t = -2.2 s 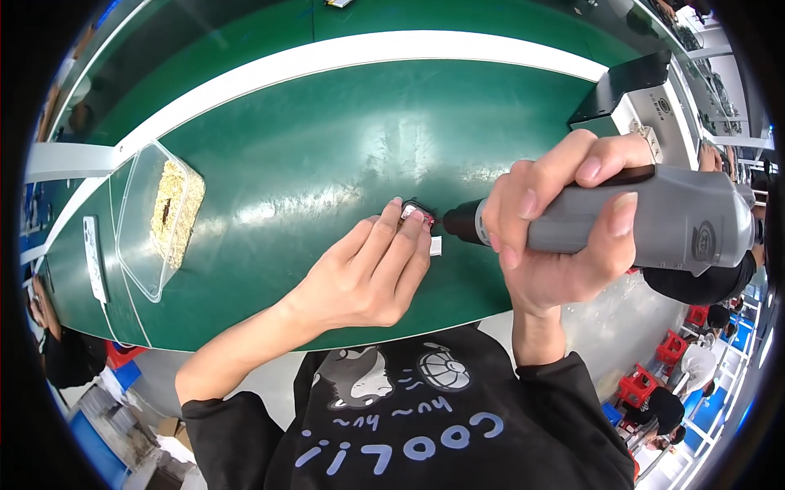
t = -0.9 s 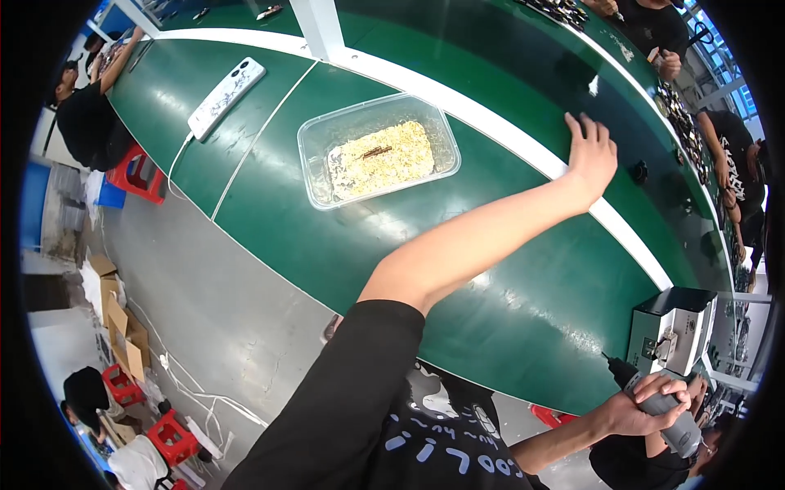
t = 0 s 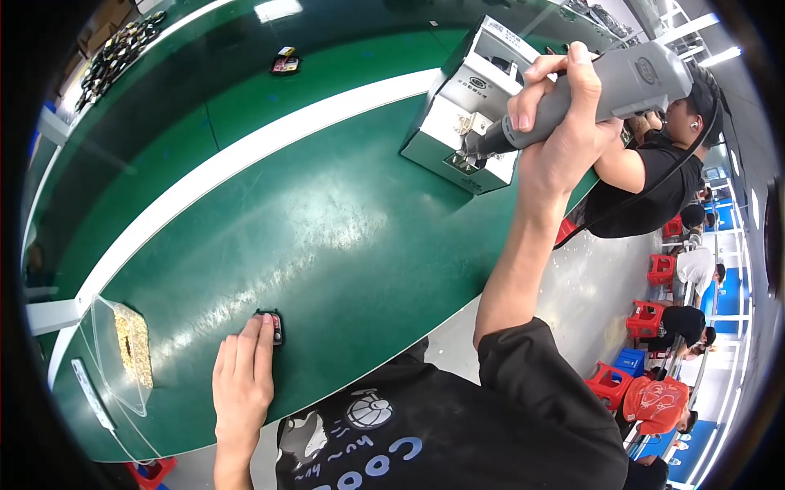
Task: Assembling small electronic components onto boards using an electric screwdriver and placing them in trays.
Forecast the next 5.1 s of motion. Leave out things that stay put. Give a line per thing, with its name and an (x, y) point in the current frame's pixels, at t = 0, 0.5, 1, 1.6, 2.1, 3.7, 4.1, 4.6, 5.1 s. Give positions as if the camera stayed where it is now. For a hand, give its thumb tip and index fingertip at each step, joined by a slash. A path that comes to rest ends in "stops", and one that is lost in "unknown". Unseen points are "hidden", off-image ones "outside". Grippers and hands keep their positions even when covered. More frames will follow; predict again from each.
grey electric screwdriver: (583, 98) (526, 204) (371, 332) (378, 334) (437, 262) (454, 253) (457, 238) (459, 245) (448, 243)
small black and pink module: (270, 326) (309, 307) (327, 304) (360, 278) hidden (330, 45) stops
left hand: (264, 354)/(264, 321) (300, 333)/(301, 318) (307, 339)/(301, 326) (322, 348)/(310, 323) (254, 255)/(243, 242) (141, 429)/(135, 420) (201, 484)/(193, 475) (144, 367)/(137, 363) (140, 368)/(137, 366)
right hand: (582, 49)/(561, 60) (590, 155)/(536, 140) (391, 334)/(368, 293) (355, 324)/(372, 298) (479, 219)/(447, 226) (479, 233)/(464, 219) (483, 222)/(467, 210) (483, 224)/(467, 214) (474, 225)/(460, 215)

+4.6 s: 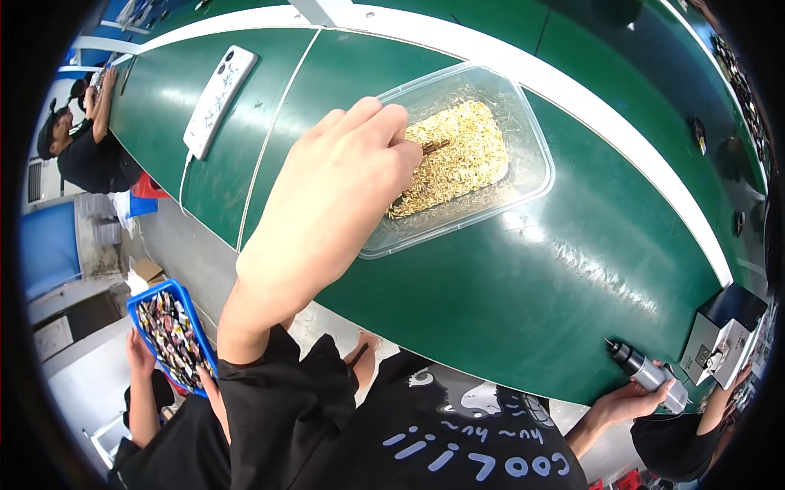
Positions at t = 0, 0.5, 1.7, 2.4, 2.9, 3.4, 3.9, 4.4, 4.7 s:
grey electric screwdriver: (648, 374) (647, 367) (645, 356) hidden hidden (614, 320) (640, 371) (625, 380) (625, 378)
clear tub of brass parts: (451, 159) (451, 159) (451, 159) (451, 159) (451, 159) (451, 159) (438, 176) (429, 179) (429, 181)
left hand: (400, 180)/(397, 165) (396, 176)/(394, 169) (398, 176)/(398, 167) (432, 153)/(413, 132) (379, 203)/(361, 191) (315, 337)/(309, 336) (420, 156)/(413, 139) (396, 154)/(398, 139) (411, 153)/(411, 131)

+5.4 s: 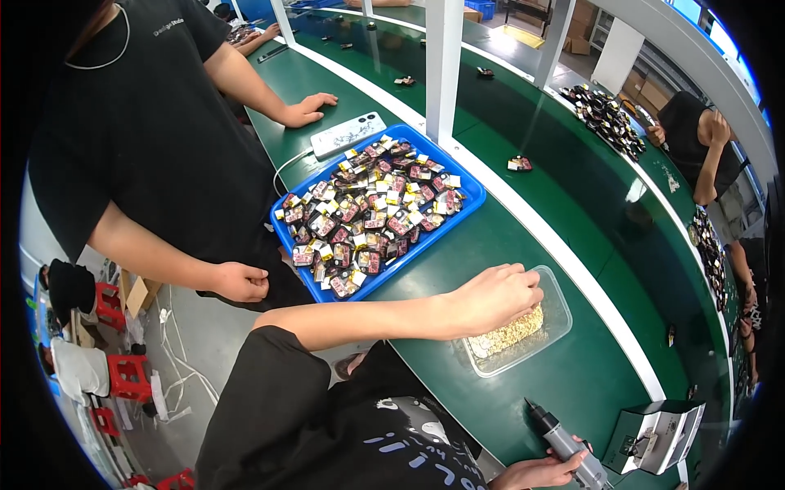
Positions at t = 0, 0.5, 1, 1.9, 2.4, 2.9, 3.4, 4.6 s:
clear tub of brass parts: (516, 323) (516, 325) (512, 318) (512, 318) (508, 322) (509, 316) (517, 327) (488, 327)
left hand: (521, 309)/(522, 301) (518, 316)/(514, 312) (459, 326)/(469, 314) (475, 323)/(463, 298) (472, 296)/(474, 295) (466, 281)/(471, 281) (473, 289)/(481, 292) (461, 291)/(459, 291)

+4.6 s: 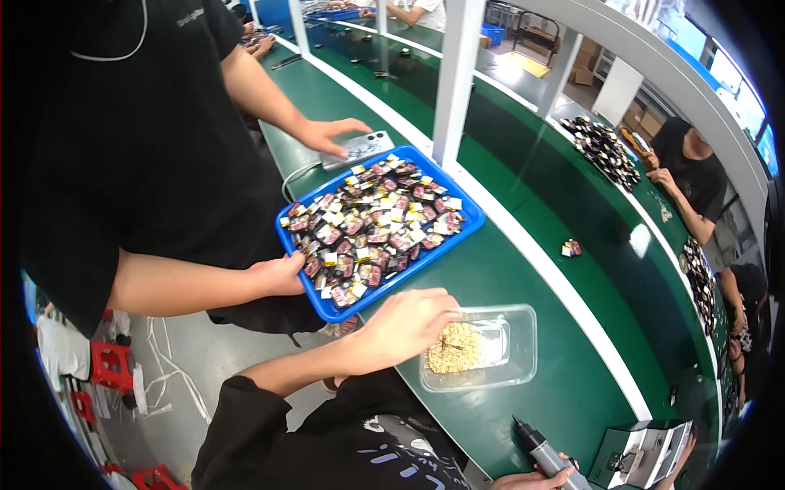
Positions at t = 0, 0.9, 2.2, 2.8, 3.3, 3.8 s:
grey electric screwdriver: (549, 459) (597, 454) (677, 482) (683, 441) (676, 410) hidden
small black and pink module: (572, 247) (572, 247) (566, 330) (530, 358) hidden hidden
right hand: (562, 473)/(566, 467) (585, 437)/(597, 433) (688, 463)/(689, 460) (689, 424)/(685, 424) (651, 410)/(665, 405) (647, 424)/(660, 430)

